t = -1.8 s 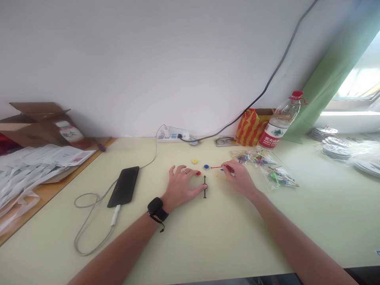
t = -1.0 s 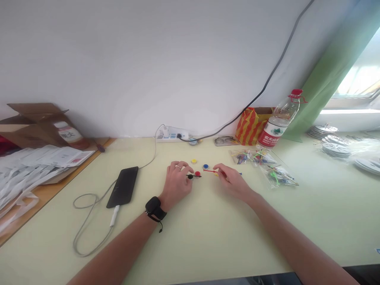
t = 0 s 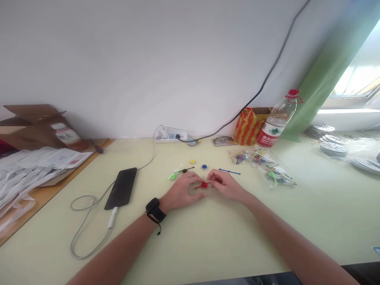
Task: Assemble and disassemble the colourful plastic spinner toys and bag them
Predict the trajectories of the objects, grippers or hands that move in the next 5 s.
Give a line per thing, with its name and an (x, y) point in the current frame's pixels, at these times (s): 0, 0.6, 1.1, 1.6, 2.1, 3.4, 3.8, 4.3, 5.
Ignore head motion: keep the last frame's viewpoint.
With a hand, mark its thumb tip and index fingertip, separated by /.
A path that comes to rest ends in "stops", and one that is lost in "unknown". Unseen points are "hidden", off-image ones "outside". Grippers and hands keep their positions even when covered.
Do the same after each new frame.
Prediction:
red spinner arrow: (204, 184) (204, 184) (204, 183) (204, 185) (204, 185) (204, 185) (205, 183) (194, 177) (184, 172)
red round spinner base: (204, 185) (204, 185) (204, 186) (204, 185) (204, 185) (204, 185) (205, 184) (195, 179) (183, 173)
blue spinner arrow: (229, 171) (229, 171) (229, 171) (229, 171) (229, 171) (232, 173) (233, 174) (230, 170) (217, 167)
left hand: (205, 194)/(207, 185) (203, 187)/(206, 187) (205, 193)/(208, 189) (194, 180)/(198, 174) (193, 174)/(195, 173) (192, 174)/(195, 173) (203, 186)/(207, 176) (197, 182)/(200, 181) (203, 190)/(210, 186)
right hand: (214, 183)/(209, 183) (211, 183)/(207, 185) (212, 182)/(207, 179) (216, 169)/(227, 189) (227, 181)/(227, 182) (234, 170)/(231, 171) (236, 172)/(232, 174) (235, 170)/(228, 169) (220, 169)/(213, 168)

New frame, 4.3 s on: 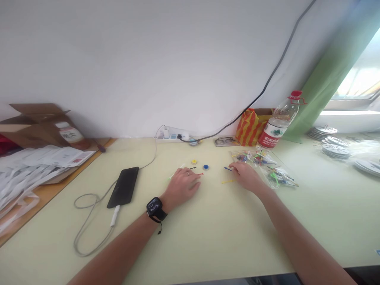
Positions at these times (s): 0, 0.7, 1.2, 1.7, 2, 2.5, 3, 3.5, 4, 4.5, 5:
red spinner arrow: (196, 177) (186, 172) (186, 172) (186, 172) (186, 172) (186, 172) (186, 172) (186, 172) (186, 172) hidden hidden
red round spinner base: (197, 179) (185, 173) (185, 173) (185, 173) (185, 173) (185, 173) (185, 173) (185, 173) (185, 173) hidden hidden
blue spinner arrow: (232, 170) (218, 168) (214, 167) (217, 170) (206, 181) stops
blue round spinner base: (205, 167) (205, 167) (204, 167) (205, 184) (205, 184) (205, 184) (208, 183) stops
left hand: (198, 182)/(201, 181) (205, 190)/(212, 186) (200, 184)/(204, 170) (206, 187)/(205, 174) (204, 182)/(206, 180) (200, 182)/(203, 180) (204, 188)/(212, 182) (205, 189)/(211, 184) (206, 189)/(212, 185) (197, 180)/(204, 172) (195, 173)/(199, 169)
right hand: (236, 170)/(230, 170) (221, 169)/(215, 168) (219, 169)/(212, 169) (221, 170)/(216, 170) (212, 181)/(209, 184) (210, 183)/(209, 186) (213, 180)/(214, 184) (212, 180)/(214, 184) (212, 181)/(212, 183) (211, 181)/(219, 195) (234, 177)/(231, 177)

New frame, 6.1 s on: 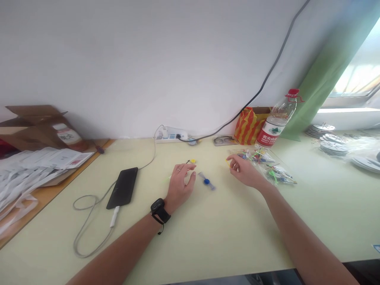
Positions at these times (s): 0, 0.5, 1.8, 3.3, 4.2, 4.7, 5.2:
blue spinner arrow: (207, 181) (207, 181) (207, 181) (207, 181) (207, 181) (193, 178) (192, 174)
blue round spinner base: (207, 181) (207, 181) (207, 181) (207, 181) (207, 181) (193, 178) (192, 175)
yellow spinner arrow: (231, 167) (232, 161) (204, 164) (204, 164) (213, 169) (219, 175) (214, 174)
yellow round spinner base: (194, 162) (194, 162) (194, 162) (194, 162) (203, 169) (210, 180) (206, 184)
left hand: (193, 173)/(197, 168) (193, 173)/(197, 169) (193, 172)/(196, 168) (192, 172)/(196, 168) (202, 183)/(207, 176) (196, 179)/(199, 178) (197, 178)/(203, 170)
right hand: (233, 171)/(228, 164) (230, 159)/(230, 160) (210, 171)/(204, 168) (208, 172)/(203, 172) (218, 166)/(222, 178) (223, 161)/(235, 173) (222, 160)/(226, 178)

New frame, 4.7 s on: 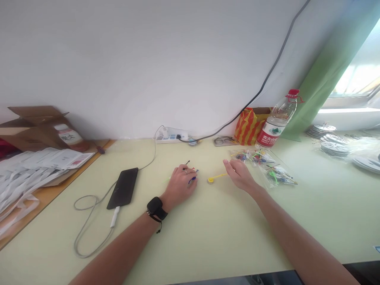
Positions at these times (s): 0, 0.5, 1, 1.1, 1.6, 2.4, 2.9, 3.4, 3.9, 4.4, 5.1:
green spinner toy: (174, 177) (174, 177) (174, 177) (174, 177) (174, 177) (178, 173) (180, 171) (179, 172) hidden hidden (184, 176)
blue spinner arrow: (193, 179) (192, 175) (191, 171) (191, 171) (191, 171) (191, 171) (191, 171) (188, 168) (186, 167) (187, 167) (192, 171)
blue round spinner base: (193, 179) (192, 175) (191, 171) (191, 171) (191, 171) (191, 171) (191, 171) (188, 169) (185, 167) (187, 168) (191, 172)
yellow spinner arrow: (220, 176) (214, 175) (207, 180) (207, 180) (208, 182) (206, 185) stops
yellow round spinner base: (211, 180) (206, 185) (206, 185) (206, 185) (207, 185) (206, 186) stops
left hand: (196, 179)/(200, 179) (197, 179)/(203, 170) (201, 183)/(207, 181) (201, 183)/(209, 180) (201, 189)/(209, 189) (195, 176)/(200, 172) (188, 169)/(189, 165) (186, 171)/(186, 165) (183, 170)/(186, 162) (184, 172)/(186, 162) (189, 175)/(194, 167)
right hand: (224, 161)/(235, 174) (222, 161)/(226, 179) (210, 177)/(212, 178) (210, 178)/(211, 179) (209, 181)/(211, 182) (211, 176)/(216, 183) (219, 163)/(224, 180) (219, 163)/(221, 179) (218, 165)/(218, 177) (214, 173)/(213, 174) (208, 187)/(206, 178)

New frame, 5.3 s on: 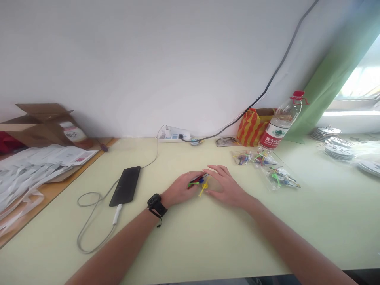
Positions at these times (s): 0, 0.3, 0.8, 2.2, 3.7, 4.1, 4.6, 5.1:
black spinner toy: (199, 178) (205, 183) (210, 186) stops
green spinner toy: (194, 184) (196, 192) (195, 194) stops
red spinner arrow: (198, 180) (201, 188) (202, 191) (200, 194) stops
red round spinner base: (198, 180) (201, 188) (202, 191) (200, 194) stops
blue spinner arrow: (202, 180) (206, 187) (207, 191) stops
blue round spinner base: (202, 180) (206, 187) (207, 191) stops
yellow spinner arrow: (204, 187) (210, 190) (213, 195) stops
yellow round spinner base: (205, 187) (212, 190) (214, 195) stops
small clear plastic bag: hidden hidden hidden (224, 143) (202, 166) (204, 165) (199, 146) (205, 152)
left hand: (197, 185)/(207, 175) (211, 203)/(213, 179) (213, 203)/(220, 186) (189, 168)/(190, 162) (201, 151)/(200, 154) (202, 155)/(201, 153) (181, 138)/(180, 137) (192, 153)/(194, 152)
right hand: (208, 192)/(203, 172) (208, 194)/(204, 174) (209, 203)/(205, 184) (220, 154)/(218, 146) (208, 155)/(205, 154) (207, 152)/(210, 155) (216, 148)/(212, 140) (216, 145)/(222, 144)

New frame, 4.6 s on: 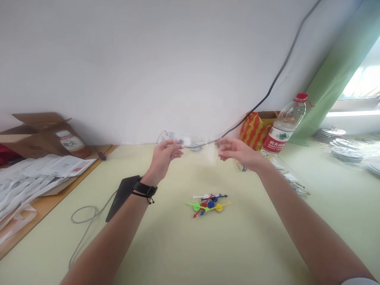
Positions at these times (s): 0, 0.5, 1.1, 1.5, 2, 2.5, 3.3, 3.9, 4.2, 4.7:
white spinner toy: (206, 196) (206, 196) (206, 196) (206, 196) (206, 196) (206, 196) (213, 167) (211, 156) (208, 162) (185, 176)
small clear plastic bag: (201, 153) (207, 159) (204, 163) (203, 167) (201, 161) (198, 160) (196, 164) (196, 168) (195, 171) (191, 173)
left hand: (181, 145)/(180, 143) (194, 161)/(196, 159) (195, 159)/(201, 156) (200, 160)/(212, 160) (211, 177)/(208, 146) (196, 174)/(192, 150) (189, 171)/(193, 158) (193, 173)/(202, 162) (195, 169)/(206, 166) (192, 169)/(199, 163)
right hand: (220, 155)/(215, 147) (218, 151)/(224, 149) (211, 157)/(212, 160) (218, 170)/(201, 165) (217, 142)/(205, 159) (210, 154)/(213, 160) (217, 162)/(216, 163) (223, 154)/(220, 154) (217, 158)/(213, 158) (210, 189)/(209, 188)

